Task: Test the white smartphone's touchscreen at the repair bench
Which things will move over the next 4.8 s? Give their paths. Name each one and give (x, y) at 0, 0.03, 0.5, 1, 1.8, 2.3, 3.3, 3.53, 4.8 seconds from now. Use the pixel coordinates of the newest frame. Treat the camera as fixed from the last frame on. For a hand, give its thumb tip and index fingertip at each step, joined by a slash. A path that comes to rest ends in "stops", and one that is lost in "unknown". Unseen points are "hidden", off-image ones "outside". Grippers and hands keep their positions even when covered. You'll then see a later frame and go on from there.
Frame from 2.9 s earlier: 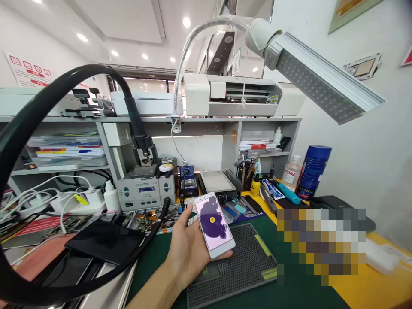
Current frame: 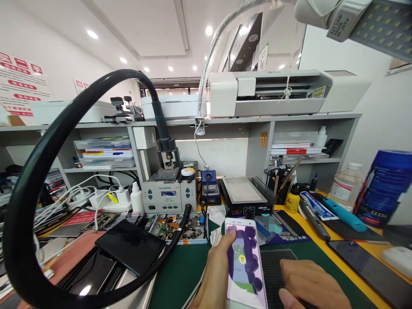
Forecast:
white smartphone: (244, 265) (244, 265) (244, 266) (244, 244) (241, 239) (242, 242) (247, 247) stops
left hand: (234, 229)/(248, 237) (234, 228)/(248, 237) (233, 225)/(245, 234) (223, 214)/(256, 224) (225, 213)/(254, 228) (228, 215)/(257, 230) (232, 219)/(265, 235) (233, 218)/(264, 234) (233, 221)/(262, 237)

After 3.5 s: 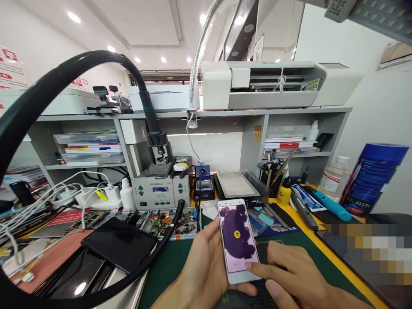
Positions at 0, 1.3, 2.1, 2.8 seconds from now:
right hand: (275, 281)/(253, 271) (278, 274)/(255, 267) (281, 265)/(257, 246) (276, 263)/(253, 247)

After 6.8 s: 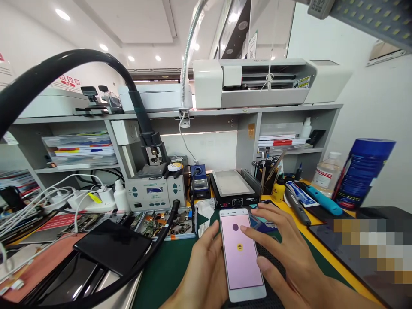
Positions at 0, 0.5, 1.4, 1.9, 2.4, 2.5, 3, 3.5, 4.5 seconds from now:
right hand: (264, 259)/(246, 231) (264, 257)/(245, 238) (261, 263)/(241, 239) stops

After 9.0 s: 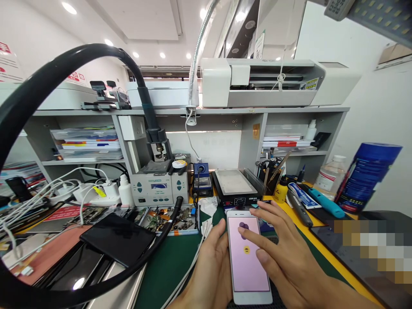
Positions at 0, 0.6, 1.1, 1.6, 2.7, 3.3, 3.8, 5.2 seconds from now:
right hand: (262, 253)/(243, 233) (276, 265)/(255, 253) (265, 256)/(244, 238) (278, 264)/(260, 256) (272, 257)/(250, 242) (276, 257)/(256, 245) (281, 259)/(263, 251) (271, 260)/(255, 243)

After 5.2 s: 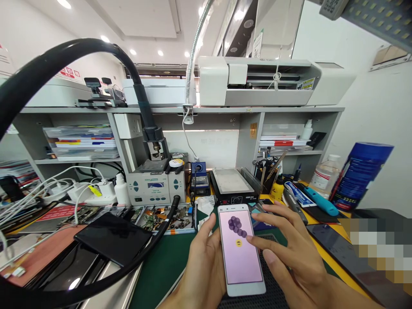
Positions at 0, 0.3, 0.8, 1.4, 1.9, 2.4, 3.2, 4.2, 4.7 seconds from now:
right hand: (266, 257)/(250, 241) (255, 267)/(243, 240) (260, 257)/(240, 239) (262, 262)/(240, 246) (266, 268)/(242, 256) (266, 259)/(244, 244) (268, 264)/(244, 248) (270, 251)/(250, 236) (268, 248)/(247, 233)

